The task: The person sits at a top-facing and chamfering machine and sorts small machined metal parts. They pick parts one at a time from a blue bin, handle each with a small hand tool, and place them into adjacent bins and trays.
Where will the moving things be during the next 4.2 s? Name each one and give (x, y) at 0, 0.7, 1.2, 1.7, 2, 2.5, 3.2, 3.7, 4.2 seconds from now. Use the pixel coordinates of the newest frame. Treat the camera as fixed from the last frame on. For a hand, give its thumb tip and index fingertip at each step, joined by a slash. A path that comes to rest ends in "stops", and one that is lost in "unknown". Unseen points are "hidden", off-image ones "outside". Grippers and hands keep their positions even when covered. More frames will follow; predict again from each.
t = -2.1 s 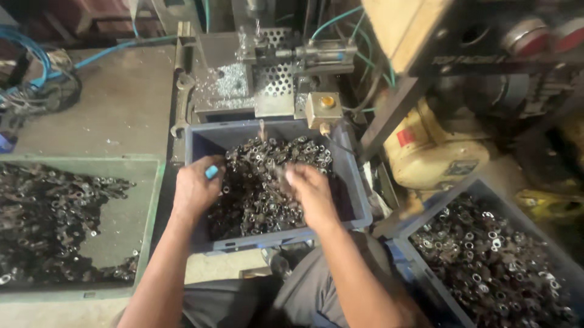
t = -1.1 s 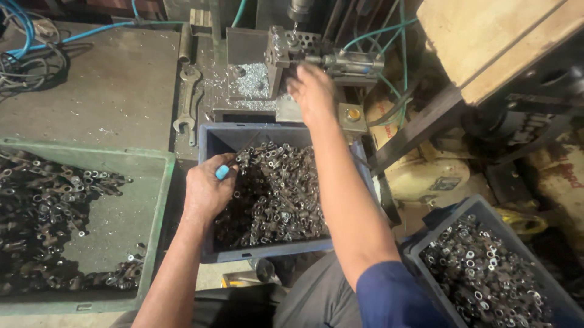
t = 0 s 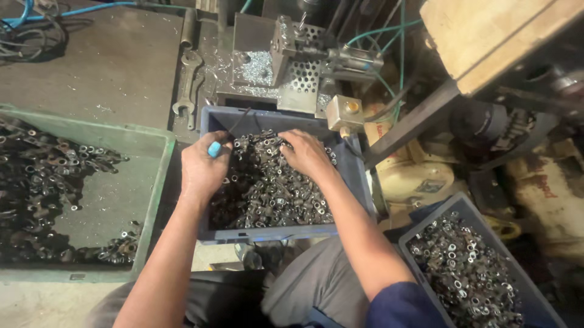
blue-handled screwdriver: (226, 136) (226, 138) (225, 138) (189, 138) (63, 148) (38, 156) (33, 164) (269, 180) (249, 81)
small metal rocker arm: (282, 143) (286, 140) (299, 152) hidden hidden hidden hidden hidden hidden
left hand: (230, 145)/(224, 134) (230, 145)/(225, 134) (229, 146)/(223, 135) (201, 136)/(192, 125) (70, 163)/(67, 149) (54, 183)/(54, 174) (72, 170)/(50, 180) (285, 194)/(277, 187) (250, 85)/(252, 74)
right hand: (282, 148)/(282, 133) (292, 137)/(289, 132) (317, 150)/(312, 143) (275, 199)/(281, 181) (269, 201)/(275, 184) (269, 204)/(273, 187) (269, 203)/(272, 187) (274, 199)/(274, 175) (267, 198)/(264, 185)

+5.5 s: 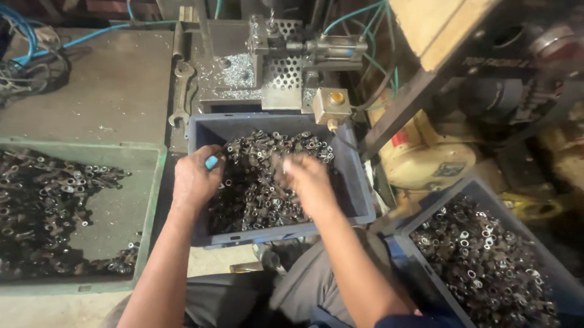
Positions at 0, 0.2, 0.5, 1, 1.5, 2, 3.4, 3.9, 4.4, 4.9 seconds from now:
blue-handled screwdriver: (216, 159) (221, 159) (222, 159) (222, 157) (222, 156) (146, 163) (127, 203) (109, 204) (240, 184) (252, 180)
small metal rocker arm: (279, 169) (283, 99) (286, 59) (282, 55) hidden hidden hidden hidden hidden hidden
small metal rocker arm: hidden hidden hidden hidden hidden hidden hidden (129, 197) (264, 186) (280, 179)
left hand: (221, 158)/(218, 149) (225, 156)/(222, 147) (226, 157)/(223, 147) (226, 157)/(222, 147) (225, 155)/(222, 145) (159, 151)/(151, 144) (145, 215)/(145, 212) (138, 198)/(124, 191) (267, 201)/(266, 186) (257, 199)/(246, 163)
right hand: (287, 165)/(284, 163) (291, 98)/(289, 96) (292, 53)/(293, 53) (287, 47)/(286, 44) (327, 104)/(340, 95) (264, 205)/(272, 185) (259, 206)/(264, 188) (257, 207)/(262, 188) (270, 195)/(266, 183) (276, 186)/(272, 175)

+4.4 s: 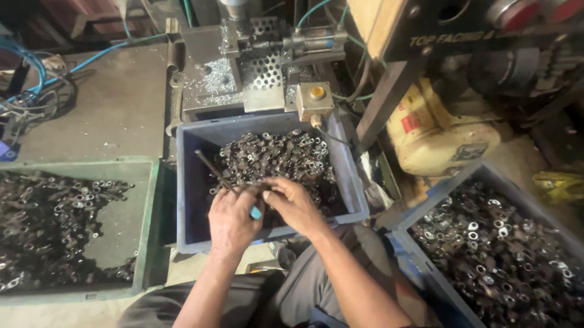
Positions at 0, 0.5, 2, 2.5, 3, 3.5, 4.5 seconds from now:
blue-handled screwdriver: (233, 188) (243, 183) (206, 57) (203, 151) (212, 146) (211, 146) (212, 142)
small metal rocker arm: (258, 188) (275, 178) (259, 192) (267, 190) (271, 80) (270, 52) hidden
left hand: (261, 202)/(258, 187) (251, 201)/(235, 166) (215, 68)/(205, 75) (204, 158)/(199, 148) (214, 155)/(208, 144) (214, 155)/(207, 144) (215, 153)/(210, 140)
right hand: (266, 196)/(261, 184) (272, 186)/(267, 175) (258, 197)/(258, 193) (273, 191)/(267, 185) (278, 76)/(280, 73) (274, 41)/(275, 41) (260, 199)/(267, 175)

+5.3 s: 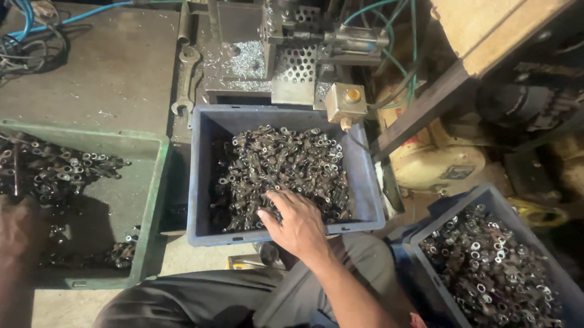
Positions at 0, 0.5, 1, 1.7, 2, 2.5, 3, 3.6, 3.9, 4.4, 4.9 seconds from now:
blue-handled screwdriver: (16, 190) hidden hidden (205, 193) (262, 184) (229, 75) (267, 47) (258, 39) (215, 99) (220, 148) (226, 149)
small metal rocker arm: hidden hidden hidden (230, 190) (277, 193) (271, 191) (272, 196) (266, 198) (260, 198) (284, 162) (292, 55)
left hand: (50, 198)/(43, 208) (48, 206)/(42, 210) (49, 216)/(43, 217) (223, 195)/(218, 187) (273, 196)/(270, 190) (234, 79)/(231, 68) (256, 44)/(255, 45) (251, 47)/(243, 42) (227, 109)/(226, 99) (227, 147)/(223, 137) (230, 147)/(229, 137)
right hand: (262, 212)/(269, 192) (263, 213)/(270, 193) (263, 213)/(271, 194) (267, 210)/(272, 184) (275, 203)/(272, 179) (267, 204)/(268, 185) (264, 209)/(266, 188) (265, 206)/(265, 195) (268, 203)/(265, 198) (294, 160)/(290, 152) (298, 45)/(295, 46)

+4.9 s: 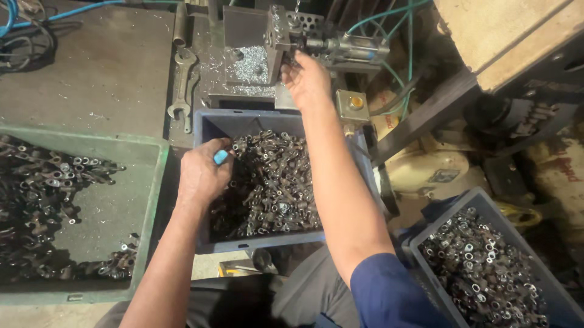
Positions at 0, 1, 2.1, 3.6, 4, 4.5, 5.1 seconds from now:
blue-handled screwdriver: (225, 153) (233, 146) (224, 148) outside (192, 196) (237, 175) (255, 168)
small metal rocker arm: hidden hidden hidden hidden (220, 189) (263, 193) (275, 187)
left hand: (230, 152)/(228, 141) (233, 154)/(230, 140) (231, 150)/(226, 138) (21, 214)/(12, 212) (214, 190)/(206, 184) (260, 187)/(255, 184) (277, 180)/(271, 174)
right hand: (297, 50)/(294, 52) (306, 41)/(307, 40) (271, 201)/(281, 174) (264, 209)/(270, 187) (264, 210)/(270, 183) (259, 211)/(267, 198) (275, 201)/(271, 188)

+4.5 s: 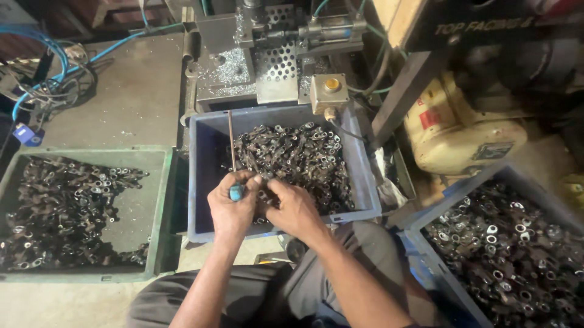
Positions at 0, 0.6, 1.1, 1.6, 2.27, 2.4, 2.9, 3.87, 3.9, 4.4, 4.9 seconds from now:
blue-handled screwdriver: (235, 170) (248, 162) (212, 84) (243, 47) (199, 145) (214, 152) (226, 155) (235, 142) (235, 142) (230, 138) (148, 166)
small metal rocker arm: (263, 185) (272, 178) (338, 153) (337, 152) (338, 149) (335, 149) (279, 62) hidden hidden hidden hidden
left hand: (258, 179)/(253, 177) (270, 171)/(266, 166) (224, 80)/(222, 71) (225, 47)/(230, 47) (214, 143)/(211, 135) (219, 151)/(216, 144) (229, 154)/(228, 142) (234, 152)/(231, 136) (235, 152)/(232, 136) (231, 144)/(227, 126) (155, 159)/(153, 154)
right hand: (262, 202)/(269, 190) (273, 192)/(269, 180) (345, 152)/(343, 145) (346, 154)/(344, 149) (346, 153)/(345, 146) (345, 151)/(342, 143) (284, 51)/(285, 49) (339, 71)/(346, 59) (347, 75)/(354, 63) (329, 104)/(345, 80) (287, 187)/(293, 165)

